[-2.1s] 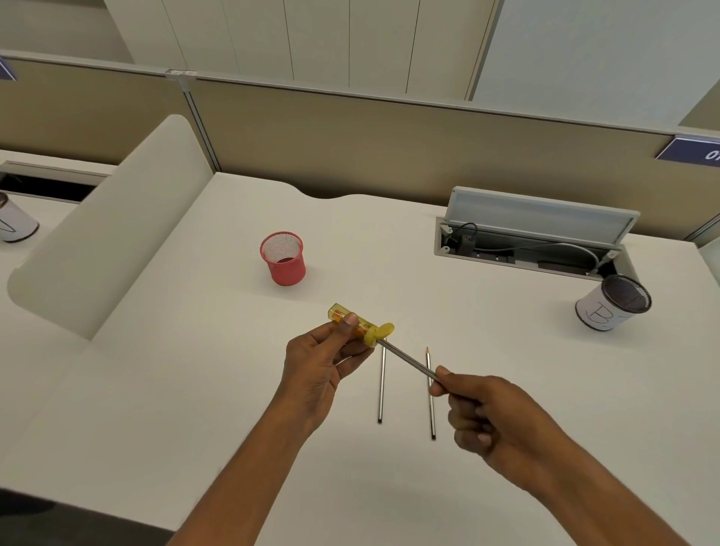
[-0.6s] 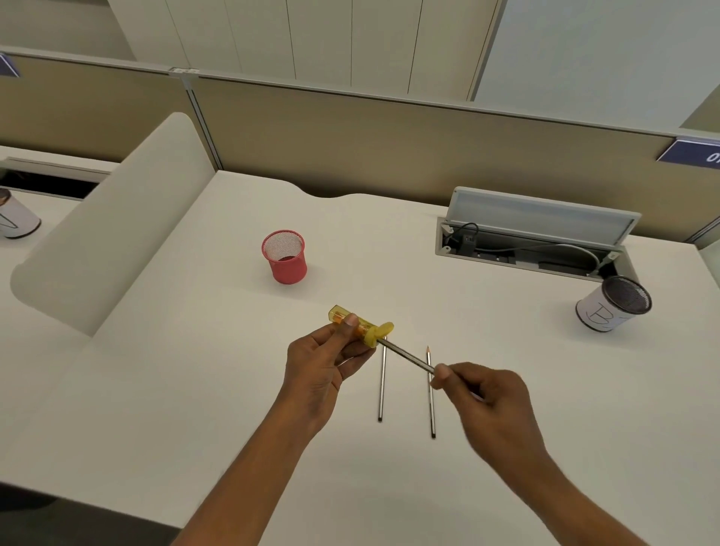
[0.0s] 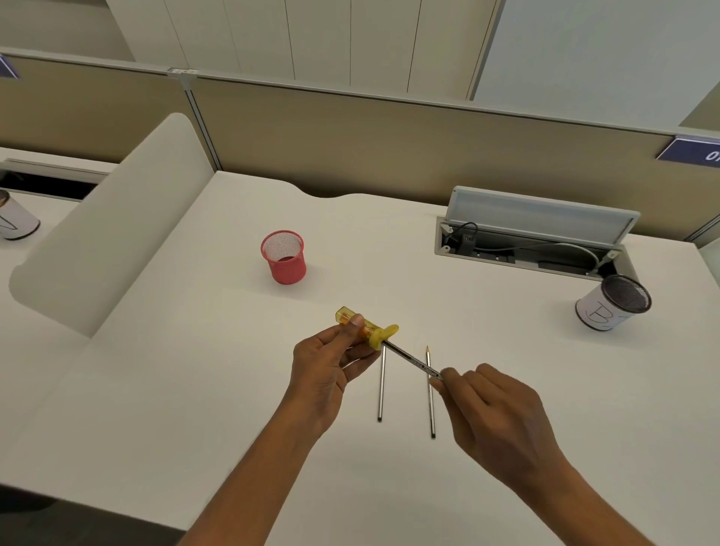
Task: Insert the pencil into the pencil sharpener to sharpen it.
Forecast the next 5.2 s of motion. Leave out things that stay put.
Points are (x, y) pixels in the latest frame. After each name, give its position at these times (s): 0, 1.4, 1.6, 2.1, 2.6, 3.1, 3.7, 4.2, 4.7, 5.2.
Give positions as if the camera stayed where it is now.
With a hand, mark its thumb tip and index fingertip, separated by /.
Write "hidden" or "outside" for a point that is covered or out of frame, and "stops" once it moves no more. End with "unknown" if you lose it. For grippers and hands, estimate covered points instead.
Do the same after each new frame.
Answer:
translucent yellow sharpener container: (352, 321) (351, 316) (353, 317) (349, 318) (350, 320) (354, 319) (338, 325) (340, 337) (346, 346) (345, 348)
yellow sharpener head with flip lid: (379, 337) (380, 332) (381, 334) (377, 335) (378, 338) (382, 338) (364, 336) (367, 351) (374, 361) (373, 363)
black and silver pencil: hidden hidden hidden hidden hidden (438, 398) hidden (507, 408) (446, 392) (434, 386)
left hand: (360, 322)/(371, 326) (359, 317)/(370, 323) (362, 318)/(372, 324) (357, 319)/(369, 324) (356, 321)/(368, 328) (359, 319)/(374, 325) (342, 324)/(356, 326) (346, 338)/(357, 336) (350, 349)/(360, 346) (348, 351)/(358, 350)
right hand: (442, 376)/(453, 376) (420, 382)/(431, 364) (431, 374)/(440, 372) (417, 380)/(426, 366) (423, 369)/(434, 398) (431, 378)/(439, 412) (457, 401)/(443, 415) (448, 379)/(446, 375) (430, 392)/(421, 403) (423, 390)/(417, 402)

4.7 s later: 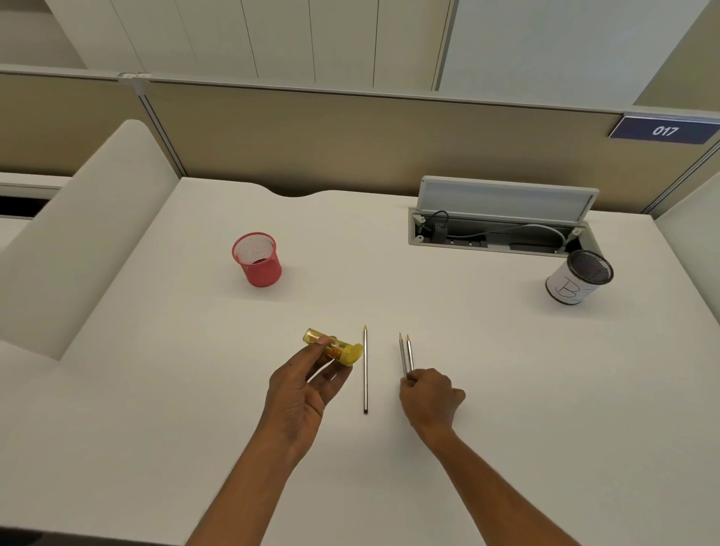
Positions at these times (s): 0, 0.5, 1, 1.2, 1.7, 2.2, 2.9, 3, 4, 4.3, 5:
translucent yellow sharpener container: (322, 341) (322, 343) (317, 339) (312, 338) (309, 337) (306, 329) (314, 322) (315, 322) (319, 330) (315, 327) (320, 324)
yellow sharpener head with flip lid: (351, 353) (351, 356) (346, 351) (341, 349) (338, 348) (333, 339) (339, 329) (340, 330) (345, 338) (344, 337) (352, 341)
black and silver pencil: (405, 370) (399, 370) (396, 382) stops
black and silver pencil: (366, 369) (366, 369) (366, 369) (366, 369) (363, 364) (379, 334) (406, 364) (405, 367) (404, 377) (405, 366) (398, 380)
left hand: (325, 344)/(337, 340) (325, 346)/(335, 344) (321, 340)/(331, 338) (316, 339)/(325, 337) (312, 338)/(323, 335) (314, 328)/(326, 329) (319, 319)/(332, 321) (320, 320)/(333, 322) (323, 324)/(338, 329) (319, 324)/(330, 327) (332, 324)/(344, 328)
right hand: (412, 379)/(404, 391) (406, 377)/(401, 390) (390, 358)/(395, 359) (363, 367)/(375, 372) (370, 378)/(372, 386) (406, 362)/(414, 375) (443, 391)/(442, 396) (442, 391)/(441, 397) (440, 388)/(439, 389) (458, 384)/(436, 352) (418, 365)/(411, 394)

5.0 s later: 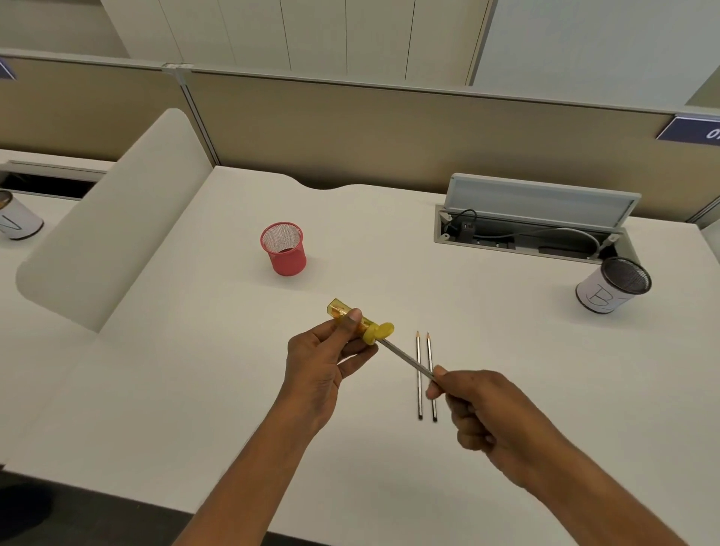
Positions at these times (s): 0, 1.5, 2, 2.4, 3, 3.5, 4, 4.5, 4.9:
black and silver pencil: (425, 371) (422, 356) (415, 358) (418, 363) (418, 356) (417, 360) (414, 376) (414, 368) (412, 365)
right hand: (441, 361)/(432, 389) (417, 361)/(420, 368) (417, 361)/(428, 388) (417, 341)/(410, 368) (441, 364)/(445, 356) (418, 370)/(422, 383) (425, 370)/(419, 393) (418, 376)/(424, 391) (416, 361)/(413, 378)

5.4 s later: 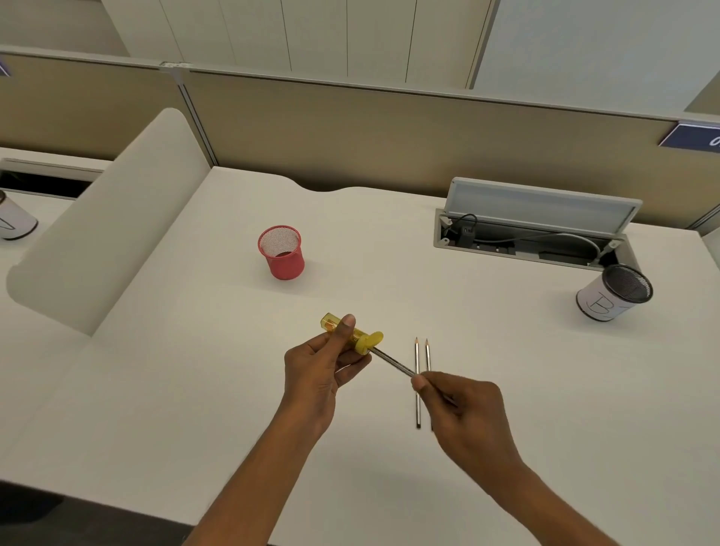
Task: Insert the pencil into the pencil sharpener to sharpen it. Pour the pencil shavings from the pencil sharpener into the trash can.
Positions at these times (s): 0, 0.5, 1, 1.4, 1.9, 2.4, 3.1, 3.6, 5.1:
translucent yellow sharpener container: (339, 328) (332, 324) (335, 325) (337, 325) (339, 319) (323, 317) (327, 333) (326, 338) (348, 319)
yellow sharpener head with flip lid: (367, 342) (359, 337) (361, 341) (363, 339) (366, 334) (347, 327) (347, 342) (347, 348) (369, 324)
black and silver pencil: (413, 375) (412, 368) (408, 376) (409, 370) (416, 376) (439, 382) (411, 360) (398, 371) (399, 383)
left hand: (353, 322)/(361, 335) (346, 318)/(354, 331) (347, 319)/(356, 334) (349, 318)/(358, 333) (352, 314)/(361, 326) (333, 308)/(346, 321) (335, 324)/(330, 321) (331, 328)/(328, 328) (353, 303)/(347, 309)
right hand: (414, 375)/(416, 401) (409, 383)/(424, 354) (417, 368)/(409, 394) (412, 376)/(420, 389) (420, 371)/(418, 404) (444, 380)/(427, 405) (408, 362)/(406, 361) (399, 383)/(398, 397) (384, 273)/(381, 270)

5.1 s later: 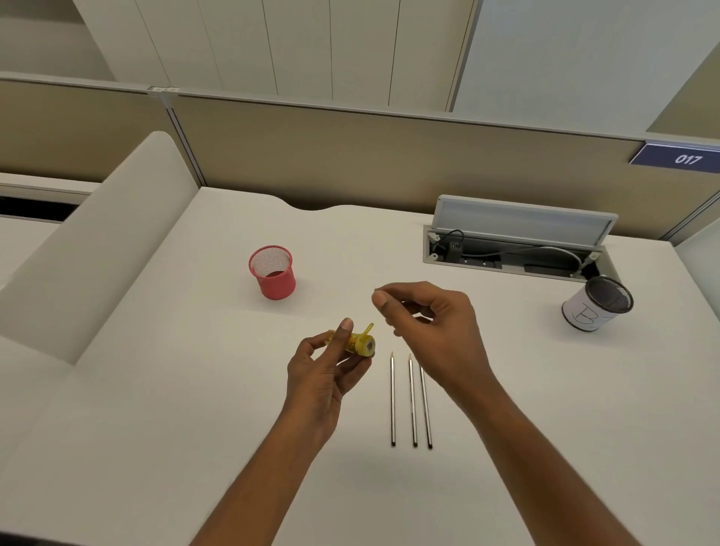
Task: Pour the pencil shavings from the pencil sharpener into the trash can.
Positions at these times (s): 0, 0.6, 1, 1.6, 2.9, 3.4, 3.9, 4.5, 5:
translucent yellow sharpener container: (343, 340) (352, 340) (357, 340) (362, 347) (421, 353) (446, 365) (453, 367) (446, 378) (445, 384)
yellow sharpener head with flip lid: (364, 344) (379, 344) (386, 345) (384, 348) (421, 338) (423, 349) (430, 357) (433, 369) (423, 371)
left hand: (348, 324)/(342, 329) (363, 325)/(347, 330) (368, 325)/(352, 330) (368, 333)/(361, 341) (396, 343)/(416, 364) (433, 349)/(422, 334) (422, 347)/(423, 341) (431, 354)/(434, 358) (422, 344)/(428, 362)
right hand: (380, 295)/(376, 292) (396, 332)/(395, 326) (400, 356)/(398, 347) (395, 359)/(393, 347) (417, 361)/(426, 330) (431, 369)/(433, 346) (434, 371)/(438, 346) (429, 379)/(421, 353) (419, 386)/(426, 360)

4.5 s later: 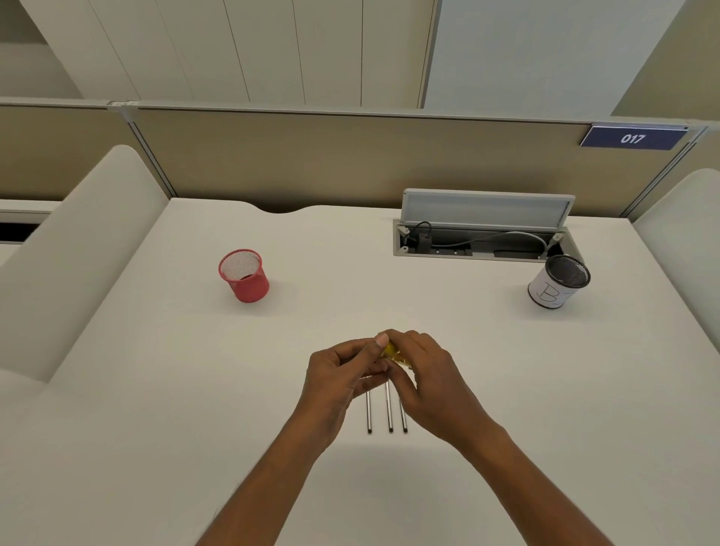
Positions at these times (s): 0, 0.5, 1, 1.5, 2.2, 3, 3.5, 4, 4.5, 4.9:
translucent yellow sharpener container: (403, 358) (401, 364) (397, 359) (391, 367) (391, 354) (402, 350) (422, 329) (457, 283) (564, 247) (588, 266)
yellow sharpener head with flip lid: (389, 350) (379, 353) (382, 350) (379, 357) (370, 338) (378, 330) (392, 310) (413, 286) (412, 280) (409, 286)
left hand: (383, 335)/(390, 340) (374, 327)/(385, 344) (380, 339)/(385, 336) (377, 342)/(384, 343) (364, 324)/(374, 330) (372, 313)/(385, 321) (388, 298)/(396, 310) (411, 283)/(421, 288) (407, 278)/(419, 281) (402, 285)/(414, 287)
right hand: (387, 360)/(379, 337) (377, 368)/(383, 343) (380, 361)/(372, 336) (376, 361)/(366, 342) (376, 358)/(378, 341) (387, 351)/(389, 331) (405, 330)/(405, 304) (448, 295)/(454, 272) (553, 256)/(569, 242) (585, 272)/(593, 262)

